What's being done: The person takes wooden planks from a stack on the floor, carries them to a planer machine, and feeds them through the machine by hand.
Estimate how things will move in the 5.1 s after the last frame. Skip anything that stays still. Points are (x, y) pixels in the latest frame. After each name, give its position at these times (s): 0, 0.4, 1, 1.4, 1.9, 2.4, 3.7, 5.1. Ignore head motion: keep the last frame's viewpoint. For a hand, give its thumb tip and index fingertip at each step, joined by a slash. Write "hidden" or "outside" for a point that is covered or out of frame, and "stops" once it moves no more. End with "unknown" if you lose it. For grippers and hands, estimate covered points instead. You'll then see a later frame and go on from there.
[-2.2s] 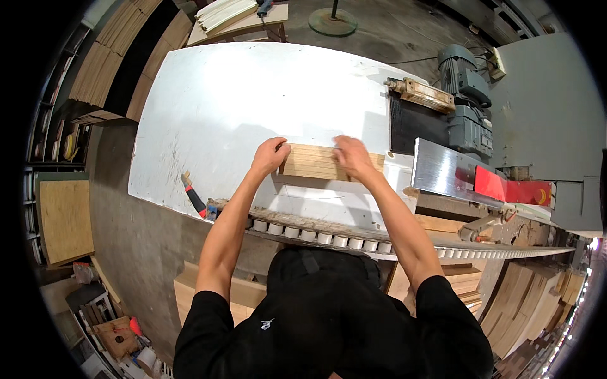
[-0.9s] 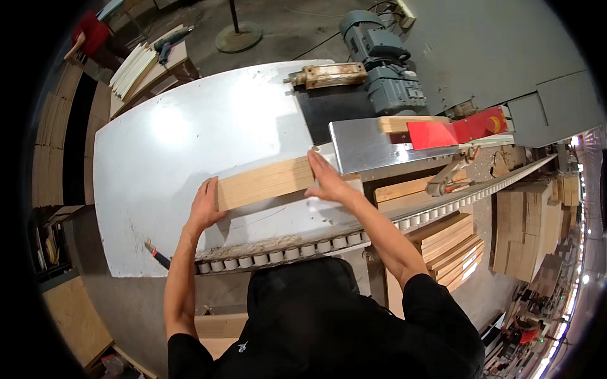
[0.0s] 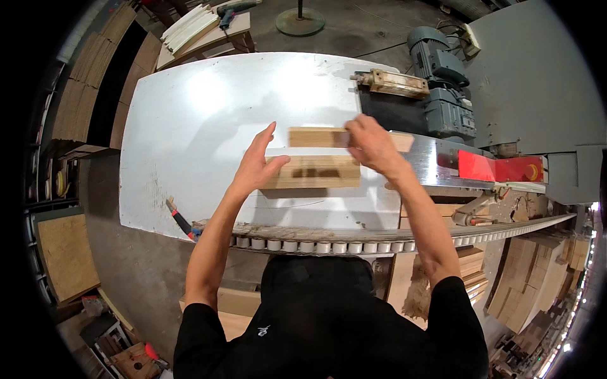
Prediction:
bundle of light wooden planks: (311, 173) (306, 171) (310, 170) (310, 170) (308, 173) (279, 211) (363, 356) (318, 345)
light wooden plank: (346, 138) (308, 153) hidden hidden hidden hidden hidden hidden
left hand: (284, 156)/(276, 130) (269, 153)/(269, 146) (257, 153)/(257, 151) (266, 193)/(259, 146) (261, 188)/(260, 149) (239, 271)/(199, 220) outside (316, 365)/(315, 361)
right hand: (354, 147)/(352, 131) (309, 151)/(306, 147) (366, 156)/(361, 149) (350, 198)/(361, 146) (357, 190)/(360, 149) (356, 223)/(343, 165) (351, 359)/(349, 353) (315, 349)/(315, 343)

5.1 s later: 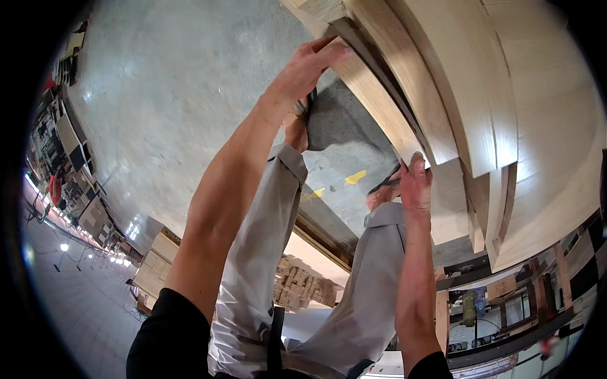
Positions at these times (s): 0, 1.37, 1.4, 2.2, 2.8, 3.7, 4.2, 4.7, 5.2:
bundle of light wooden planks: (379, 104) (372, 87) (376, 90) (373, 53) (373, 53) (373, 53) hidden hidden hidden
light wooden plank: hidden hidden hidden hidden hidden outside outside (471, 375) outside
left hand: (347, 53)/(346, 43) (331, 37)/(365, 34) (330, 39)/(364, 36) (304, 292)/(300, 277) (384, 302)/(374, 290) (431, 324)/(424, 317) (493, 331)/(488, 325) (506, 363)/(507, 358) outside/(487, 378)
right hand: (421, 163)/(417, 149) (417, 154)/(421, 144) (416, 160)/(419, 151) (383, 255)/(375, 253) (361, 351)/(357, 345) outside (431, 376)/(433, 377) (462, 366)/(465, 366) (431, 378)/outside

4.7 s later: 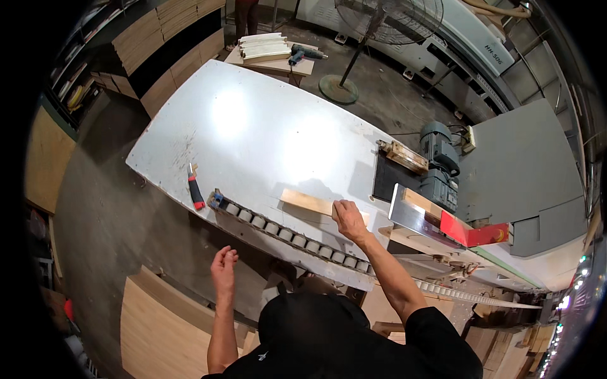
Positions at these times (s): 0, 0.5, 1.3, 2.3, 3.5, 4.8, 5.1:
light wooden plank: hidden (410, 197) (325, 212) (322, 207) (328, 209) hidden hidden
light wooden plank: hidden hidden (434, 209) (434, 209) (430, 209) (323, 208) (324, 208)
left hand: (229, 252)/(230, 247) (271, 242)/(270, 234) (297, 210)/(301, 199) (283, 198)/(285, 190) (302, 195)/(302, 175) (282, 196)/(287, 191) (281, 197)/(290, 189)
right hand: (337, 218)/(336, 203) (408, 210)/(422, 192) (336, 219)/(338, 203) (350, 224)/(354, 217) (426, 212)/(429, 197) (357, 226)/(358, 216) (357, 230)/(359, 217)

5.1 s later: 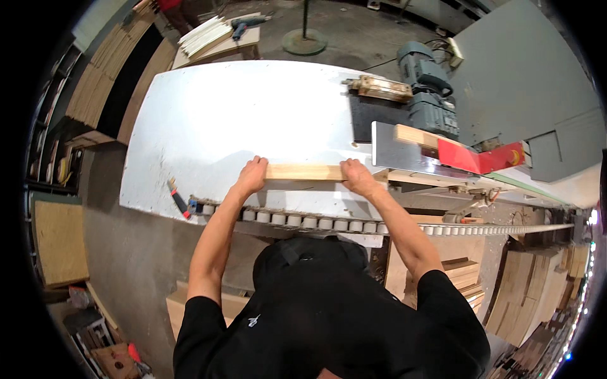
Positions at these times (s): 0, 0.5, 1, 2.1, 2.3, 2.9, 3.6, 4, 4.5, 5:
light wooden plank: (422, 138) (425, 137) (307, 165) (302, 171) (302, 172) (303, 172) (302, 172) (302, 172) hidden hidden
light wooden plank: hidden hidden hidden hidden hidden hidden (424, 139) (397, 134) (305, 168) (300, 170)
left hand: (258, 176)/(264, 165) (271, 173)/(259, 151) (256, 159)/(258, 168) (262, 179)/(264, 159) (262, 179)/(262, 167) (262, 168)/(249, 165) (256, 168)/(242, 158) (258, 164)/(248, 162) (257, 160)/(259, 168) (264, 181)/(264, 159)
right hand: (347, 183)/(344, 168) (422, 144)/(419, 126) (304, 172)/(291, 152) (343, 183)/(339, 165) (343, 178)/(342, 169) (344, 173)/(347, 173) (408, 149)/(412, 131) (396, 141)/(387, 119) (297, 175)/(285, 153) (345, 180)/(339, 157)

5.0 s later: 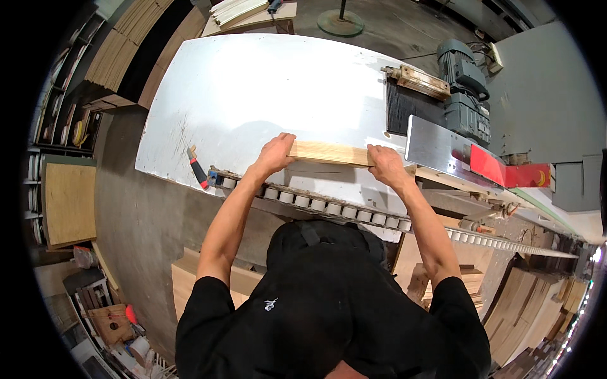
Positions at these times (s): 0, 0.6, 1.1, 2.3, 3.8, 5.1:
light wooden plank: hidden hidden hidden hidden (458, 145) (332, 154)
left hand: (292, 158)/(294, 136) (294, 146)/(286, 147) (281, 148)/(270, 140) (283, 161)/(275, 151) (285, 158)/(277, 150) (288, 141)/(286, 149)
right hand: (374, 170)/(371, 145) (376, 154)/(370, 157) (392, 165)/(397, 152) (468, 159)/(475, 146) (454, 150)/(456, 139) (382, 156)/(374, 161)

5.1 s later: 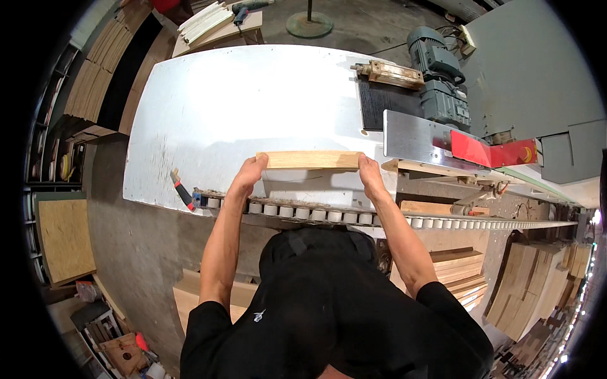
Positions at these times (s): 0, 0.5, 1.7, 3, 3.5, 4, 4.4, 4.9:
left hand: (266, 153)/(265, 161) (277, 168)/(256, 139) (276, 160)/(270, 159) (278, 159)/(274, 157) (280, 159)/(273, 155) (281, 160)/(269, 155) (275, 159)/(268, 157) (273, 158)/(267, 156)
right hand: (362, 155)/(354, 160) (348, 168)/(363, 138) (357, 158)/(352, 163) (361, 159)/(356, 161) (363, 157)/(356, 161) (366, 161)/(362, 161) (401, 158)/(406, 145) (436, 143)/(455, 129)

